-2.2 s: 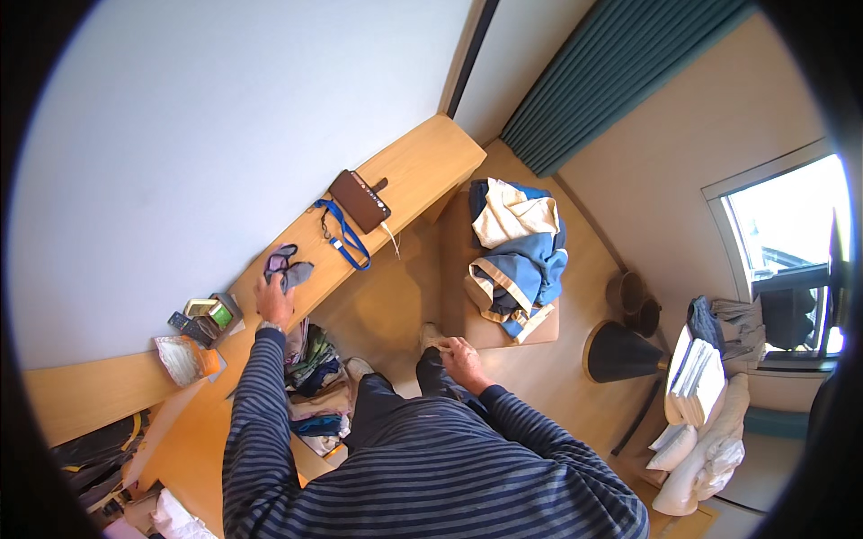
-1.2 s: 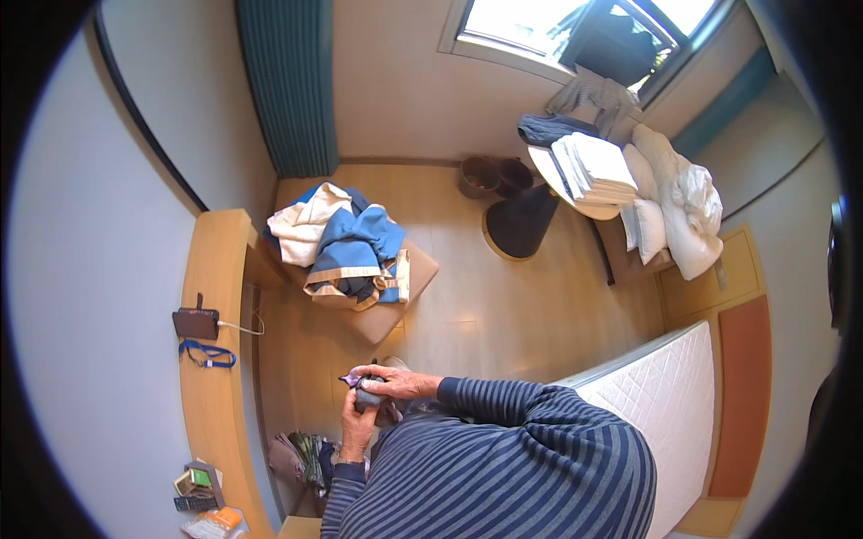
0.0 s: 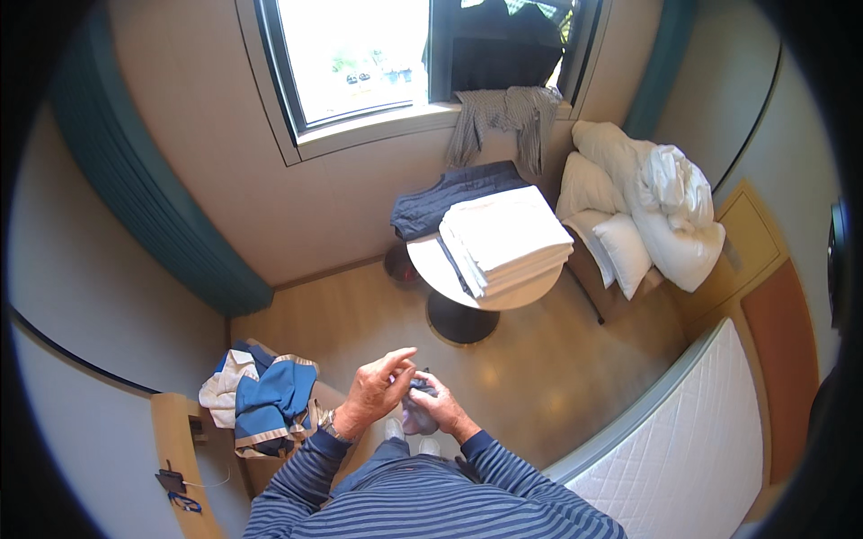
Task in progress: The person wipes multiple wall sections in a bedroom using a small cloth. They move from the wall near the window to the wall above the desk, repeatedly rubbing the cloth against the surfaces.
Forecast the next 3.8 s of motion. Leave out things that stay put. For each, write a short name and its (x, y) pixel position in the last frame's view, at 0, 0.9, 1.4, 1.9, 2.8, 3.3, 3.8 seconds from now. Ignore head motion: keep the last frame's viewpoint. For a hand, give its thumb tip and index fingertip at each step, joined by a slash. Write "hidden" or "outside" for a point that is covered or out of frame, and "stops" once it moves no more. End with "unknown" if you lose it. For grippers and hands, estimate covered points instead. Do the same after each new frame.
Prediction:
purple and gray cloth: (417, 404) (314, 271) (323, 229) (310, 213) (246, 183) (277, 151) (271, 153)
left hand: (412, 373)/(412, 350) (377, 202)/(394, 199) (353, 144)/(353, 134) (317, 140)/(314, 133) (238, 175)/(238, 172) (240, 79)/(263, 74) (244, 55)/(257, 40)
right hand: (410, 391)/(408, 376) (341, 258)/(330, 265) (329, 223)/(328, 233) (304, 207)/(299, 209) (245, 179)/(245, 185) (275, 146)/(275, 151) (268, 149)/(269, 153)

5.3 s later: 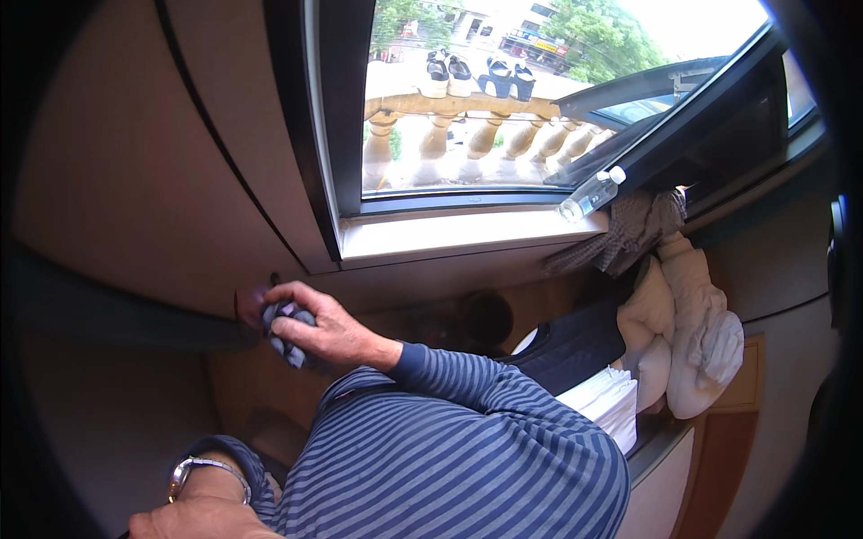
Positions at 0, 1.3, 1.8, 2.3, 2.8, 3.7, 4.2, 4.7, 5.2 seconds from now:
purple and gray cloth: (280, 325) (290, 289) (267, 306) (237, 324) (239, 322) (76, 218) (197, 223) (130, 272) hidden
right hand: (275, 326)/(270, 298) (298, 306)/(291, 258) (298, 334)/(260, 256) (255, 375)/(225, 290) (252, 368)/(229, 293) (272, 337)/(254, 280) (292, 296)/(277, 270) (219, 297)/(212, 286) (121, 212)/(85, 185)

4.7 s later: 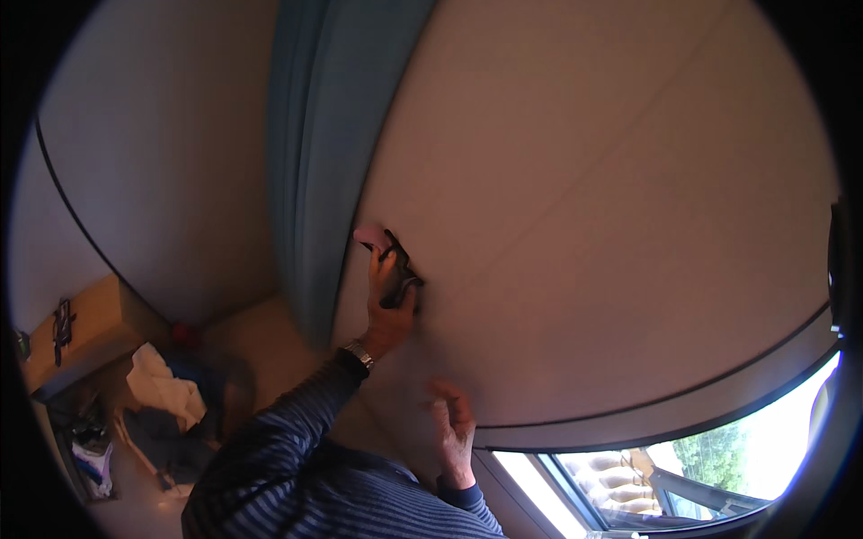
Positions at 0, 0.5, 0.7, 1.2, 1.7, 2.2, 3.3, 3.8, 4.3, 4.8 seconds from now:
purple and gray cloth: (391, 264) (625, 95) (659, 264) (440, 26) (528, 330) (466, 280) (639, 88) (502, 344) (391, 306) (596, 268)
left hand: (411, 288)/(395, 253) (628, 163)/(648, 82) (638, 324)/(671, 311) (475, 73)/(451, 18) (543, 374)/(558, 347) (486, 311)/(484, 278) (609, 127)/(640, 65) (505, 368)/(525, 359) (414, 308)/(397, 285) (592, 319)/(620, 277)
right hand: (437, 399)/(436, 382) (531, 339)/(559, 301) (607, 380)/(638, 359) (553, 340)/(578, 316) (554, 417)/(574, 403) (517, 393)/(522, 382) (498, 350)/(508, 336) (471, 410)/(475, 403) (452, 436)/(454, 426) (447, 418)/(447, 410)

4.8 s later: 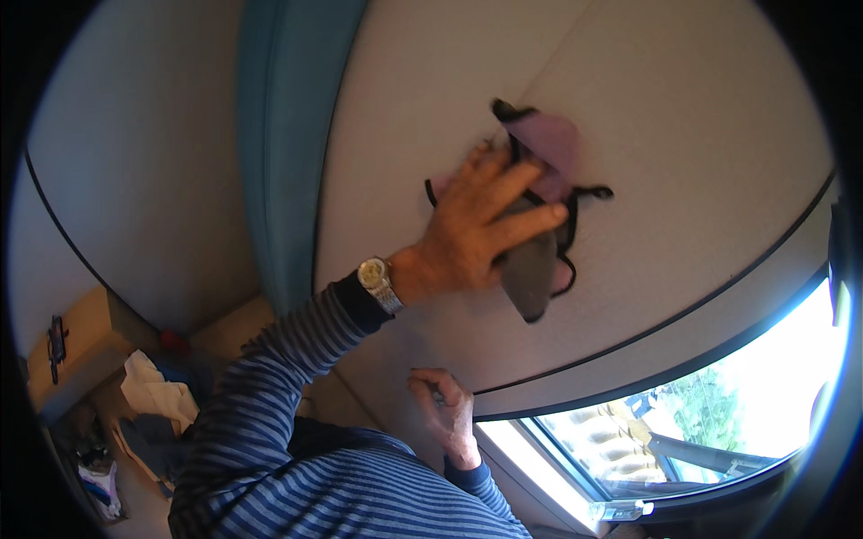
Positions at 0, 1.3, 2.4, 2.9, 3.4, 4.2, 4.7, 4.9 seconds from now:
purple and gray cloth: (533, 202) (345, 276) (460, 220) (366, 224) (513, 320) (381, 307) (550, 259) (498, 249)
left hand: (542, 257)/(555, 204) (363, 279)/(351, 264) (474, 256)/(473, 217) (389, 238)/(377, 206) (508, 347)/(518, 302) (406, 324)/(403, 300) (566, 249)/(592, 214) (510, 263)/(523, 214)
right hand: (417, 382)/(417, 373) (384, 393)/(381, 386) (387, 380)/(388, 369) (374, 377)/(375, 366) (416, 420)/(417, 408) (432, 449)/(431, 439) (421, 436)/(421, 424) (409, 418)/(410, 405)

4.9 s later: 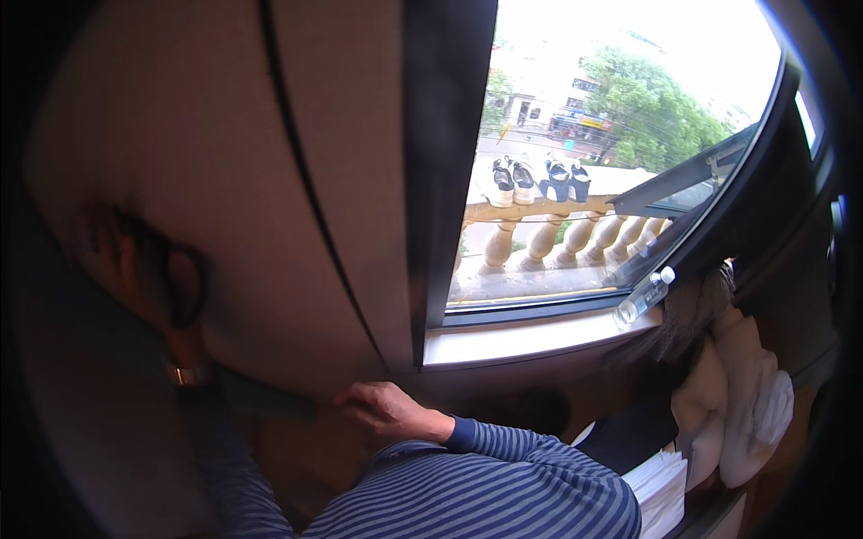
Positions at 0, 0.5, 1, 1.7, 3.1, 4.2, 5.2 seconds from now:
purple and gray cloth: (146, 259) (196, 346) (293, 360) (295, 417) (118, 425) (106, 453) hidden
left hand: (172, 249)/(129, 216) (212, 338)/(183, 332) (324, 370)/(287, 354) (323, 433)/(283, 418) (141, 446)/(116, 454) (106, 449)/(108, 447) unknown
right hand: (347, 414)/(338, 402) (291, 424)/(285, 414) (357, 407)/(350, 394) (308, 429)/(293, 406) (121, 426)/(117, 424) (108, 449)/(94, 447) unknown

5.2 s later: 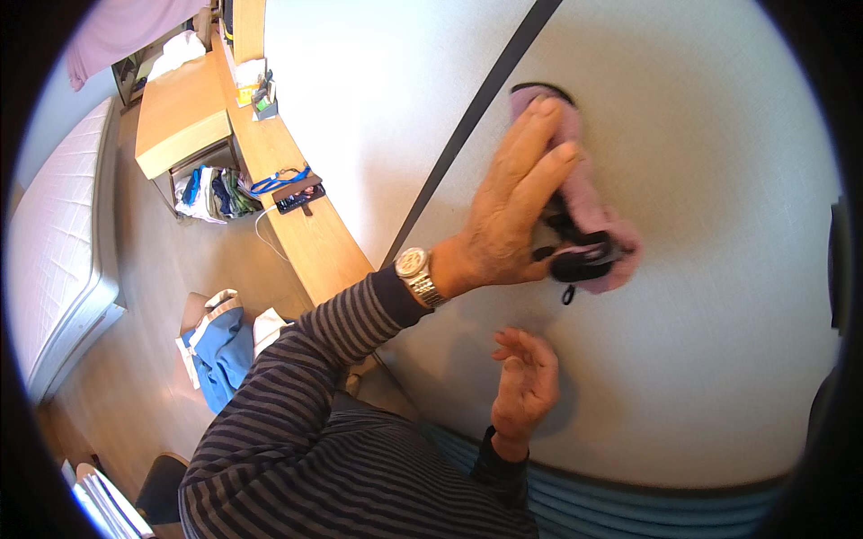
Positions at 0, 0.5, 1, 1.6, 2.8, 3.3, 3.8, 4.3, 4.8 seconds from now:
purple and gray cloth: (573, 202) (733, 408) (700, 450) (491, 282) (702, 430) (638, 255) (481, 353) (686, 421) (753, 399)
left hand: (590, 242)/(584, 156) (714, 431)/(739, 420) (654, 483)/(678, 483) (477, 313)/(492, 289) (660, 460)/(693, 448) (588, 296)/(617, 257) (472, 372)/(476, 349) (657, 452)/(686, 444) (721, 424)/(751, 408)
right hand: (507, 357)/(519, 335) (654, 483)/(691, 464) (662, 482)/(674, 472) (502, 327)/(521, 307) (670, 461)/(695, 443) (601, 327)/(652, 299) (482, 379)/(496, 366) (649, 453)/(673, 439) (698, 431)/(724, 419)

